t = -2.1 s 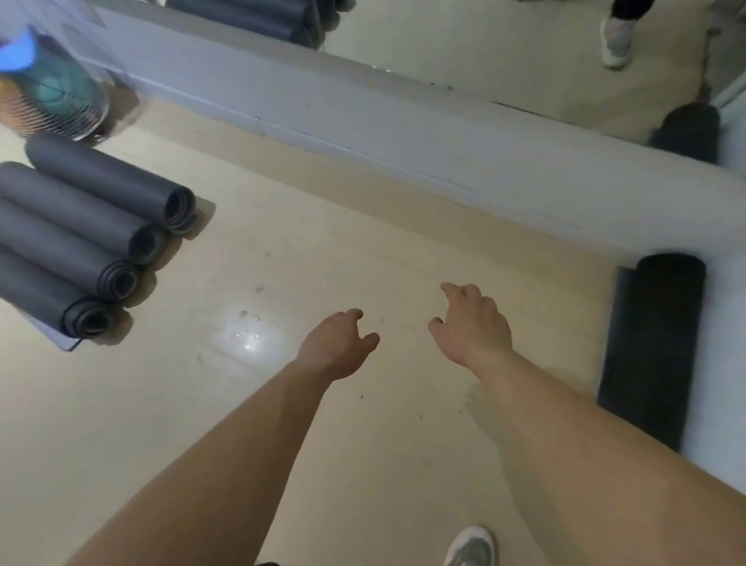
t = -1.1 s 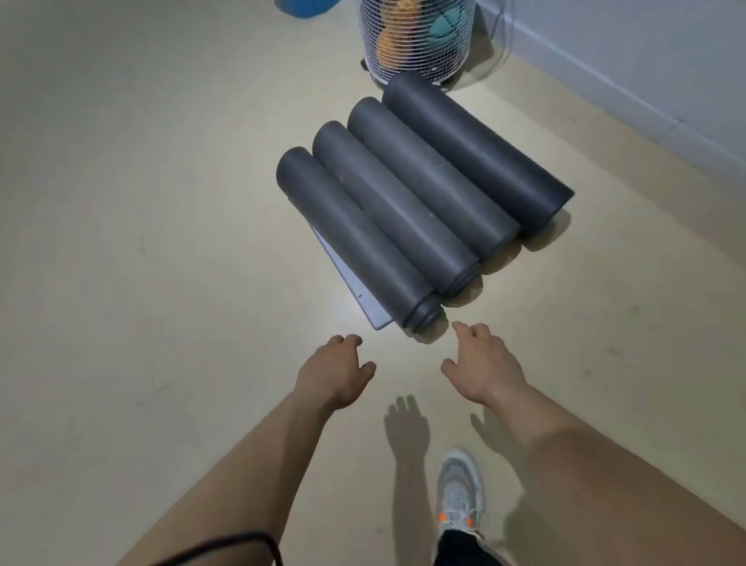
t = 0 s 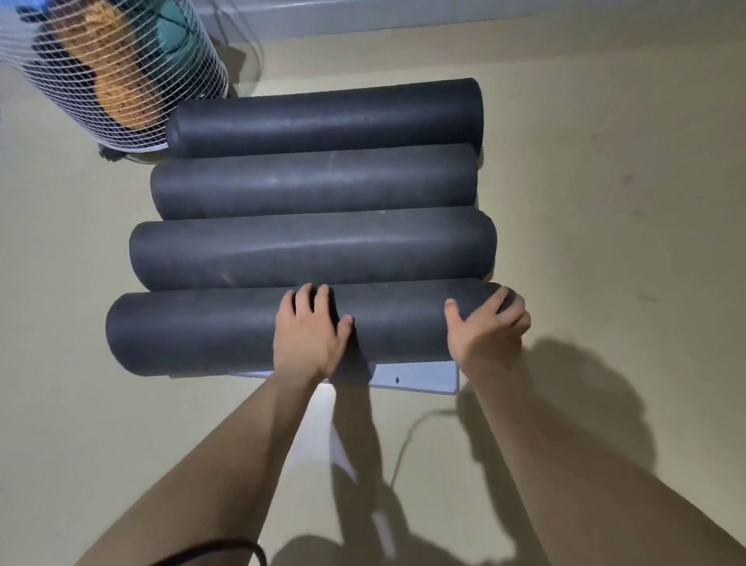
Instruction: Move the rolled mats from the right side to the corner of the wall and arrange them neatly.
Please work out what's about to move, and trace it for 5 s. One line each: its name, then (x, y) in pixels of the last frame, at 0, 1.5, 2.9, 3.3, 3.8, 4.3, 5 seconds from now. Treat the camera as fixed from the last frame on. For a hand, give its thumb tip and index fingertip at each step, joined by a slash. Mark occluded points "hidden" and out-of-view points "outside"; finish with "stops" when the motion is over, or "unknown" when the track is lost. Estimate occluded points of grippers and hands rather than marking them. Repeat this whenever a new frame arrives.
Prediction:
rolled dark gray mat: (312, 328) (311, 329) (275, 427) (270, 425) (281, 437) (196, 460) hidden
left hand: (347, 315)/(321, 293) (139, 299)/(99, 333) (215, 420)/(204, 436) (243, 416)/(221, 443) (240, 416)/(213, 439) (140, 424)/(73, 423) unknown
right hand: (447, 301)/(489, 304) (421, 306)/(482, 307) (237, 486)/(281, 380) (248, 481)/(274, 382) (256, 471)/(280, 415) outside/(245, 443) unknown

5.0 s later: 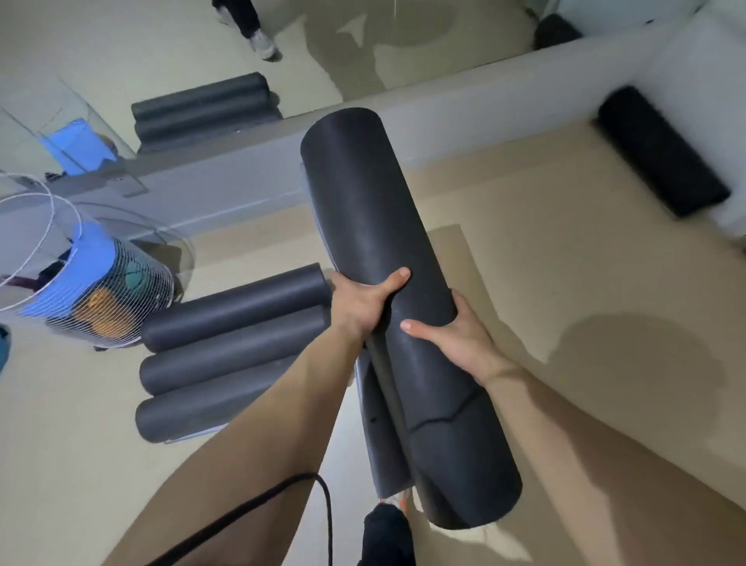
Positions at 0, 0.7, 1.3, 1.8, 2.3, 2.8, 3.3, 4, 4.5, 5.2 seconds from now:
rolled dark gray mat: (406, 315) (657, 171) (661, 147) (626, 159) (632, 154) (643, 130) (643, 130) hidden hidden hidden
left hand: (409, 268)/(362, 269) (669, 133)/(613, 143) (662, 125)/(627, 136) (631, 143)/(602, 156) (631, 148)/(608, 156) (635, 117)/(608, 118) (599, 134)/(564, 138) (377, 356)/(340, 365) (247, 401)/(225, 401) (238, 394)/(228, 380)
right hand: (402, 326)/(426, 294) (662, 163)/(664, 164) (663, 143)/(666, 143) (623, 166)/(641, 151) (633, 161)/(649, 144) (661, 109)/(668, 91) (624, 110)/(608, 93) (388, 303)/(365, 279) (272, 357)/(262, 330) (281, 365)/(295, 343)

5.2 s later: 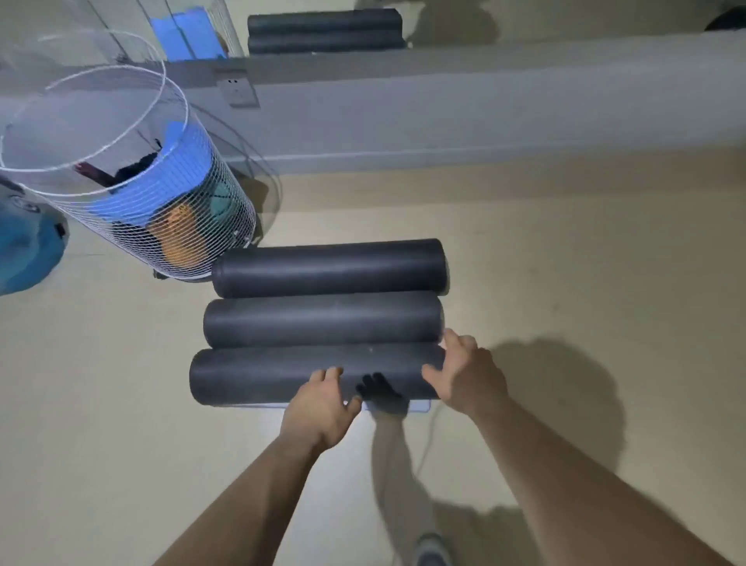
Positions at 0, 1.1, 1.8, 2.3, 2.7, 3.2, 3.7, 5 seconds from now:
rolled dark gray mat: (317, 371) (328, 375) (321, 375) (333, 373) (290, 445) (261, 442) (452, 359) outside
left hand: (357, 390)/(338, 364) (228, 367)/(189, 369) (233, 359)/(185, 370) (291, 388)/(278, 409) (255, 437)/(246, 453) (248, 441)/(207, 449) (486, 318)/(389, 309) outside
right hand: (428, 367)/(445, 339) (408, 358)/(446, 360) (399, 363)/(424, 354) (343, 412)/(366, 363) (279, 483)/(306, 428) (248, 493)/(280, 429) (476, 405)/(502, 331) outside

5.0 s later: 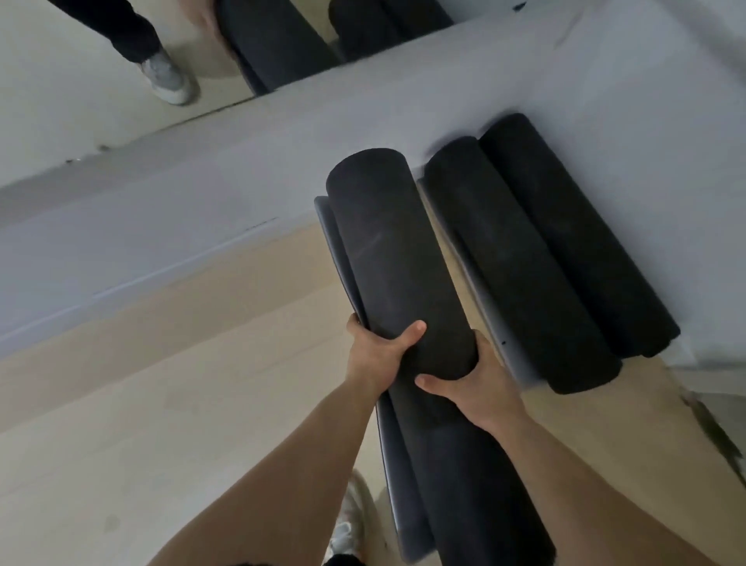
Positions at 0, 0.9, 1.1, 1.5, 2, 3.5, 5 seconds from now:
rolled dark gray mat: (431, 356) (455, 281) (447, 285) stops
left hand: (424, 320)/(365, 310) (456, 281)/(423, 277) (438, 301)/(400, 285) (294, 463)/(229, 428) unknown
right hand: (411, 380)/(457, 335) (465, 296)/(490, 261) (470, 291)/(491, 248) (365, 420)/(362, 332) unknown

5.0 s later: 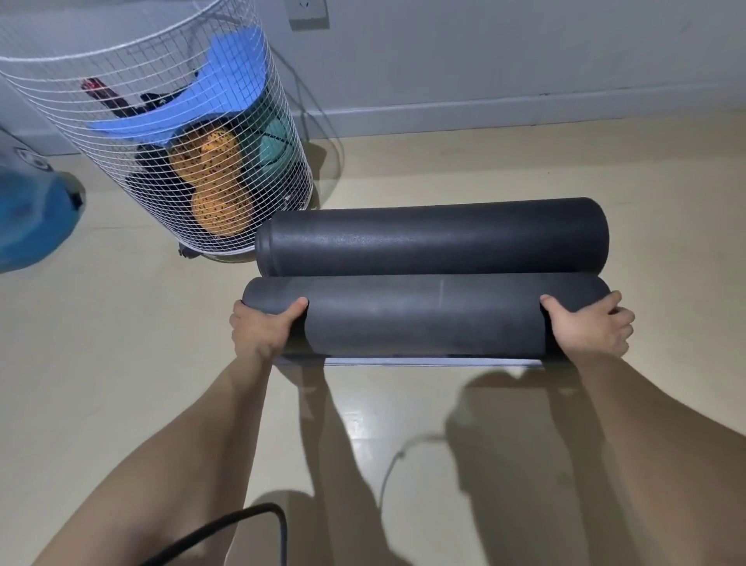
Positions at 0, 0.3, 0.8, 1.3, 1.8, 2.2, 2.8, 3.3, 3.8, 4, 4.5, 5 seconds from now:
rolled dark gray mat: (427, 316) (424, 317) (425, 317) (433, 318) (371, 428) (365, 433) (363, 443) outside outside outside outside outside
left hand: (304, 299)/(250, 307) (308, 300)/(247, 306) (311, 304)/(297, 357) (346, 301)/(330, 348) (311, 350)/(278, 387) (332, 404)/(304, 413) (361, 383)/(277, 380) unknown
right hand: (543, 297)/(614, 299) (536, 296)/(615, 304) (433, 352)/(450, 273) (456, 357)/(447, 275) (363, 442)/(395, 372) (329, 440)/(348, 383) (317, 469)/(372, 365) unknown

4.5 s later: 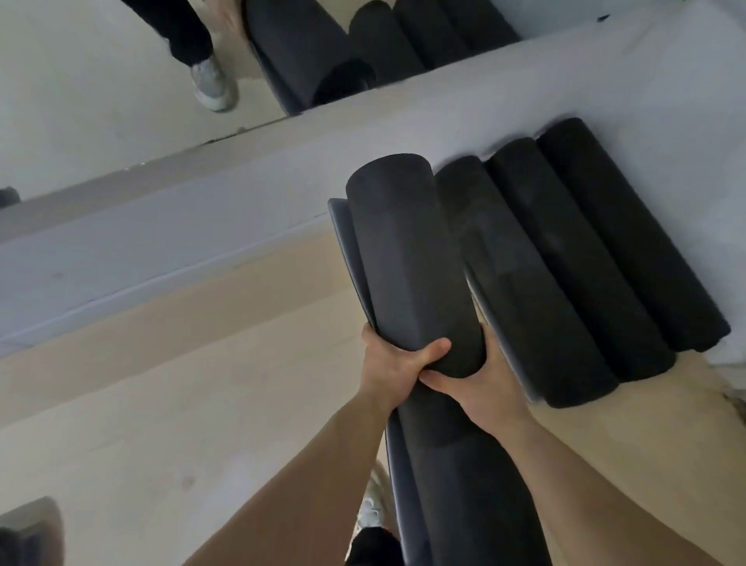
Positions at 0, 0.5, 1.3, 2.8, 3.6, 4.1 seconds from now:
rolled dark gray mat: (441, 368) (456, 301) (474, 289) hidden hidden hidden
left hand: (450, 341)/(386, 318) (453, 290)/(424, 289) (446, 308)/(413, 301) outside outside outside
right hand: (414, 375)/(468, 317) (436, 307)/(477, 273) (482, 299)/(498, 268) outside outside outside

